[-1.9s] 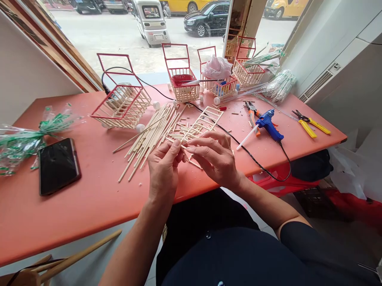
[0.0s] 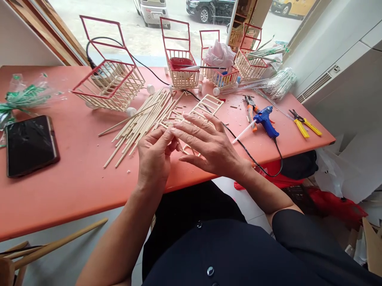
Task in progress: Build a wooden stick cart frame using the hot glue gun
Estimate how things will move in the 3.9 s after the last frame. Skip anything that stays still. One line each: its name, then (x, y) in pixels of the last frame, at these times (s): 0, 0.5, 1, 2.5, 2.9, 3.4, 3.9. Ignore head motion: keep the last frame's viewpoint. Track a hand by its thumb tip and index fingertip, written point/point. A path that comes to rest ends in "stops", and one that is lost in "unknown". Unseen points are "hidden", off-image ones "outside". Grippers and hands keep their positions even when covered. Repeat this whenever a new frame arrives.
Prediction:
right hand: (176, 159)/(168, 133) (180, 161)/(172, 129) (187, 148)/(188, 147) (189, 142)/(186, 151) (188, 141)/(186, 152) (199, 134)/(185, 150) (195, 149)/(189, 136)

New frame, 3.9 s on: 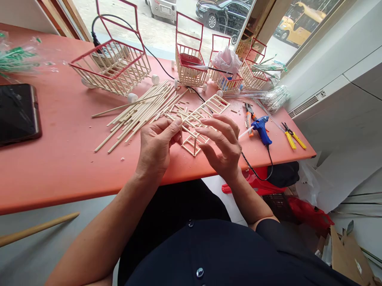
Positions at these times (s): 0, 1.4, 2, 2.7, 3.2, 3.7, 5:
right hand: (201, 144)/(195, 131) (185, 140)/(179, 129) (184, 141)/(179, 129) (204, 137)/(202, 143) (194, 139)/(194, 144) (194, 138)/(195, 144) (197, 137)/(185, 147)

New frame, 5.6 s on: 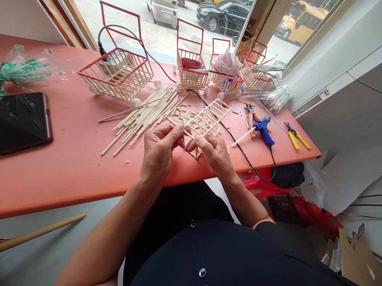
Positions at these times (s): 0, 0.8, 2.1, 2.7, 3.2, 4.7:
left hand: (188, 124)/(187, 135) (189, 124)/(185, 139) (189, 126)/(181, 143) (189, 125)/(186, 137) (190, 125)/(185, 139) (183, 128)/(181, 134)
right hand: (192, 134)/(188, 153) (205, 135)/(186, 148) (197, 140)/(182, 148) (193, 137)/(178, 149) (194, 138)/(179, 149) (223, 141)/(214, 139)

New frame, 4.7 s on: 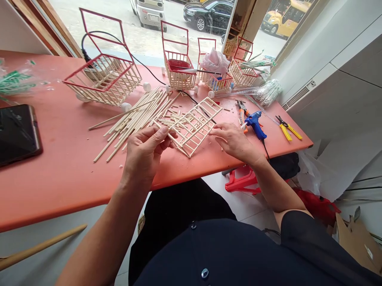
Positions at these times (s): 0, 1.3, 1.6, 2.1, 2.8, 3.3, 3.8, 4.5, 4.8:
unpainted wooden stick cart frame: (194, 128) (184, 127) (184, 127) (186, 125) (188, 119) (189, 119) (189, 120) (191, 119) (192, 119)
left hand: (172, 127)/(172, 134) (162, 127)/(163, 134) (162, 128)/(163, 136) (167, 125)/(166, 135) (171, 122)/(168, 142) (171, 124)/(170, 139) (170, 124)/(172, 135) (170, 126)/(172, 138) (169, 128)/(170, 139)
right hand: (216, 138)/(207, 137) (209, 131)/(201, 134) (207, 116)/(202, 120) (195, 144)/(189, 140) (177, 135)/(170, 145) (177, 135)/(172, 148) (178, 133)/(173, 151) (178, 138)/(171, 155) (178, 138)/(171, 157)

